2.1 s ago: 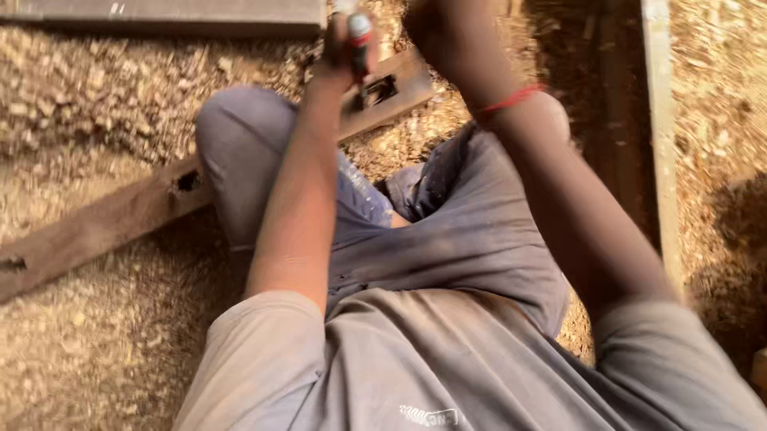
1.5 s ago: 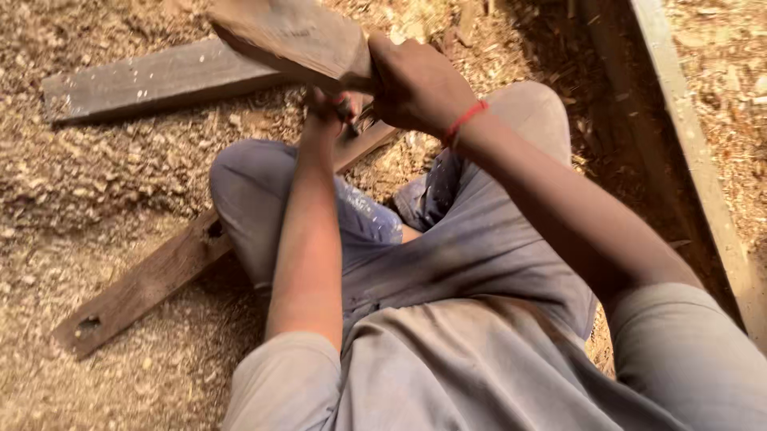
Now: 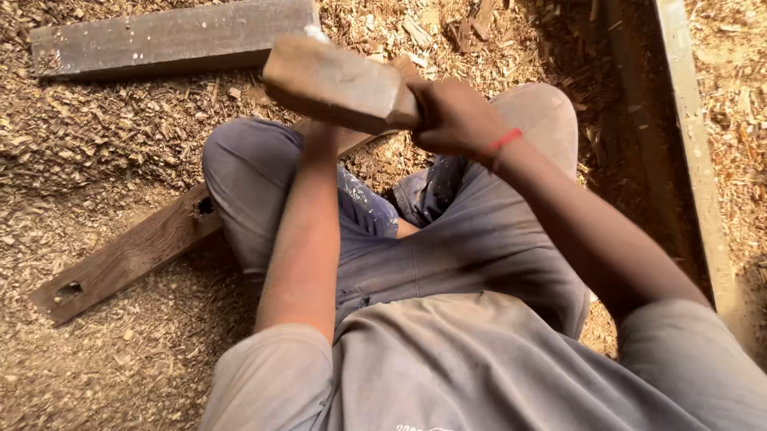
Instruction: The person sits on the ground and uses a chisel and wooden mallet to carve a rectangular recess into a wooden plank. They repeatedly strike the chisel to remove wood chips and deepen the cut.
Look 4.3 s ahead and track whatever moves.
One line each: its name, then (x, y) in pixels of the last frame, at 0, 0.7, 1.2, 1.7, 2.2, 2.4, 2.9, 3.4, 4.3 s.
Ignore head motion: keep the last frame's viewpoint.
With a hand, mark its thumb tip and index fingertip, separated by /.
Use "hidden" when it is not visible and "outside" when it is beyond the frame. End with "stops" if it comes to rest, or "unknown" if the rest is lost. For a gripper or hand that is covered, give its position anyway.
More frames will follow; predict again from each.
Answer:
red and grey handled chisel: (354, 97) (361, 66) (326, 53) (329, 59) (387, 105) (422, 162) (392, 150) (391, 165) (382, 136)
wooden mallet: (366, 96) (483, 49) (478, 38) (471, 39) (429, 14) stops
long wooden plank with mortises: (198, 215) (198, 215) (198, 215) (198, 215) (198, 215) (198, 215) (202, 261) (189, 263) (166, 232)
left hand: (338, 63)/(344, 93) (346, 6)/(369, 38) outside/(325, 51) (308, 4)/(332, 47) (345, 67)/(357, 73) (297, 55)/(306, 58) (314, 109)/(316, 135) (323, 135)/(313, 134) (304, 96)/(301, 107)
right hand: (420, 135)/(417, 118) (476, 77)/(482, 79) (485, 79)/(481, 77) (471, 71)/(475, 80) (413, 96)/(391, 117) (400, 158)/(407, 156) (404, 168)/(402, 161) (398, 171)/(399, 177) (395, 150)/(397, 157)

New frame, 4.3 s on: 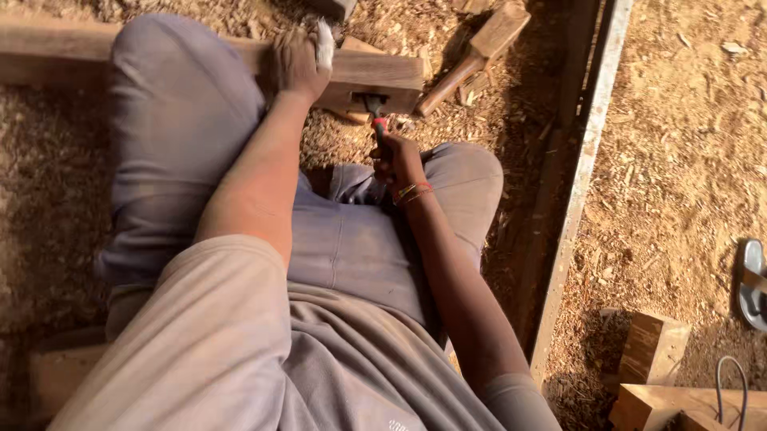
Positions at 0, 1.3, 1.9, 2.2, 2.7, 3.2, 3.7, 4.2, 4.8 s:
long wooden plank with mortises: (105, 57) (118, 75) (117, 69) (126, 80) (125, 85) (107, 66) (121, 87) stops
left hand: (328, 50)/(317, 57) (327, 70)/(317, 63) (334, 48)/(315, 31) (331, 63)/(322, 67) (333, 66)/(322, 68) (325, 69)/(314, 66) (326, 73)/(316, 66) (323, 61)/(317, 64) (328, 83)/(319, 78)
right hand: (383, 144)/(381, 151) (384, 133)/(382, 143) (388, 129)/(384, 137) (388, 130)/(377, 137) (386, 131)/(388, 150) (387, 134)/(388, 149) (391, 144)/(387, 155) (381, 135)/(370, 146) (386, 139)/(381, 161)

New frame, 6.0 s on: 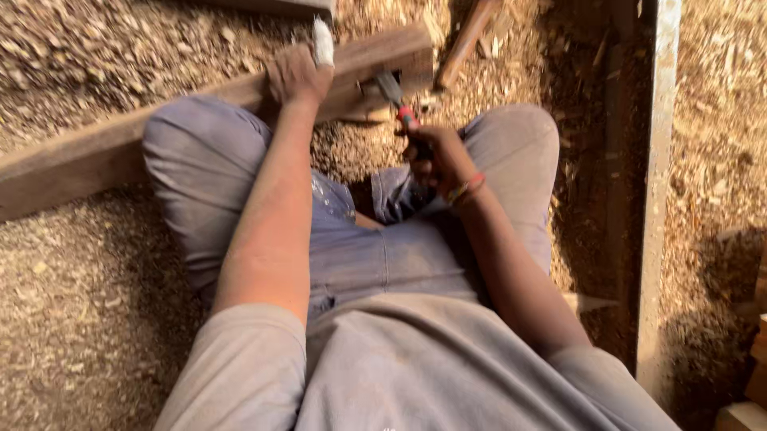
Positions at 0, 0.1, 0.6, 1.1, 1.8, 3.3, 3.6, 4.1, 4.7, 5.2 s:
red and grey handled chisel: (405, 115) (401, 113) (383, 115) (385, 102) (386, 103) (403, 122) (380, 81) (391, 110) (388, 86) (449, 119)
long wooden plank with mortises: (137, 150) (131, 152) (129, 153) (129, 147) (129, 124) (136, 141) (139, 142) (139, 144) (139, 143) (144, 147)
left hand: (319, 65)/(307, 54) (317, 60)/(308, 57) (318, 53)/(307, 51) (324, 67)/(307, 66) (323, 43)/(309, 43) (316, 36)/(309, 56) (316, 53)/(308, 63) (315, 43)/(307, 61) (318, 49)/(303, 41) (312, 47)/(300, 46)
right hand: (414, 126)/(403, 136) (410, 124)/(398, 134) (384, 130)/(388, 132) (397, 138)/(396, 107) (392, 133)/(390, 102) (408, 139)/(415, 127) (381, 84)/(384, 93) (391, 110)/(397, 112) (377, 87)/(389, 102) (459, 140)/(461, 134)

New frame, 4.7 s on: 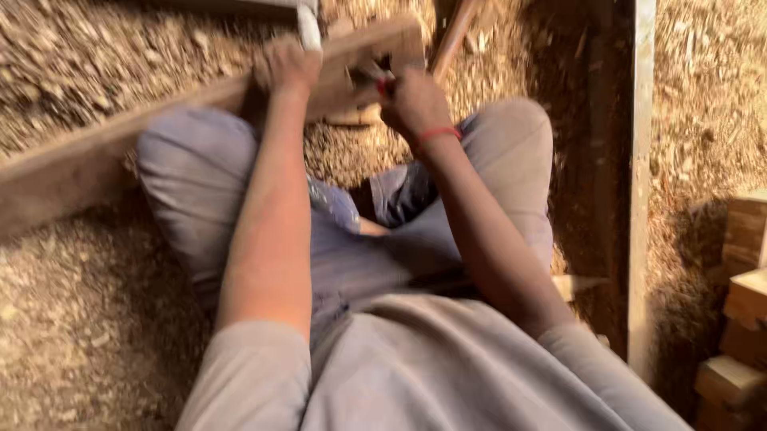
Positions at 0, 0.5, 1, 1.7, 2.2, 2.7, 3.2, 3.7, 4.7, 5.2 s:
red and grey handled chisel: (382, 83) (447, 111) (495, 97) (498, 91) (511, 91) (486, 87) (484, 88) (471, 98) (443, 121) (447, 124)
long wooden plank with mortises: (129, 156) (136, 159) (77, 178) (75, 170) (107, 166) (109, 168) (149, 192) (123, 156) (145, 160) (130, 174)
left hand: (308, 51)/(292, 44) (301, 49)/(289, 49) (273, 40)/(264, 52) (280, 66)/(271, 80) (275, 45)/(262, 54) (283, 52)/(260, 55) (354, 54)/(333, 38) (393, 101)/(388, 90) (387, 81)/(389, 82) (377, 91)/(375, 90)
right hand: (372, 84)/(384, 98) (459, 131)/(459, 125) (473, 120)/(475, 126) (486, 121)/(490, 121) (501, 115)/(502, 121) (479, 111)/(478, 117) (482, 108)/(480, 108) (472, 121)/(473, 120) (427, 155)/(433, 140) (429, 149)/(434, 153)

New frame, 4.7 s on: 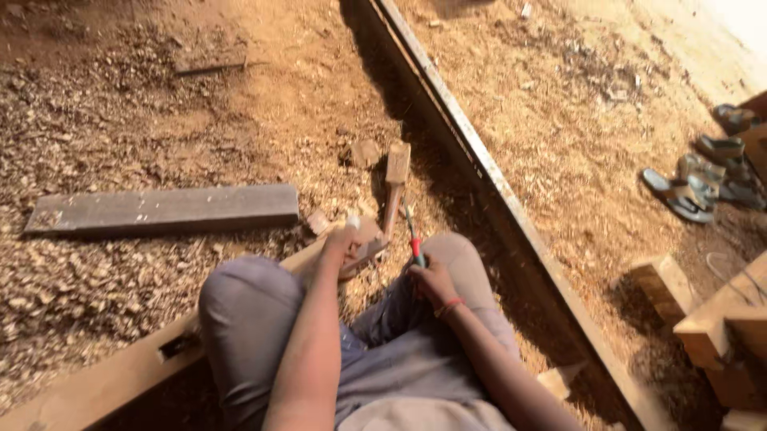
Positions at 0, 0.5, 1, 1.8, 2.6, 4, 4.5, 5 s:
red and grey handled chisel: (415, 243) (418, 242) (431, 238) (429, 236) (341, 224) hidden hidden hidden
wooden mallet: (395, 186) (395, 186) (395, 186) (395, 186) (395, 186) hidden hidden (405, 239)
long wooden plank with mortises: (180, 345) (166, 359) (299, 272) (200, 339) stops
left hand: (363, 233)/(363, 235) (358, 242)/(355, 243) (353, 232)/(357, 239) (295, 176)/(309, 184) (313, 201)/(351, 219) (323, 213)/(331, 232) unknown
right hand: (413, 270)/(412, 259) (413, 264)/(417, 266) (424, 261)/(427, 261) (429, 259)/(427, 260) (470, 285)/(455, 279) unknown

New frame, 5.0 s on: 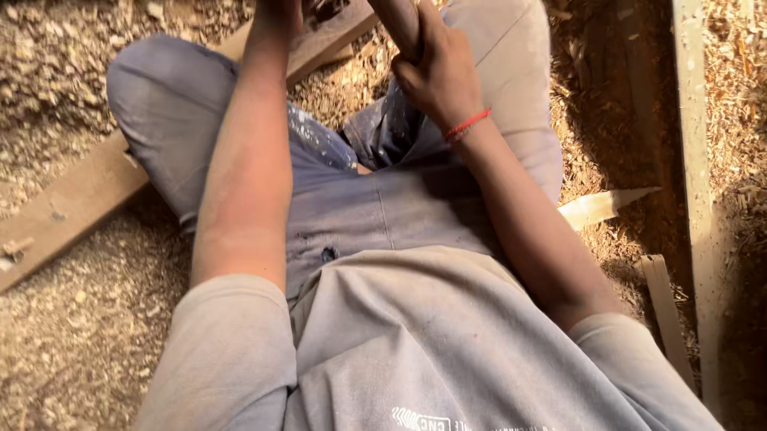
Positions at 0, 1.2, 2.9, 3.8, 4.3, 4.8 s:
red and grey handled chisel: hidden (308, 19) hidden hidden outside outside
wooden mallet: (397, 22) (461, 18) outside (365, 3) outside outside
right hand: (403, 58)/(410, 7) (448, 33)/(469, 15) (426, 12)/(455, 4) (402, 73)/(412, 45) (416, 46)/(422, 38) (397, 68)/(397, 33)

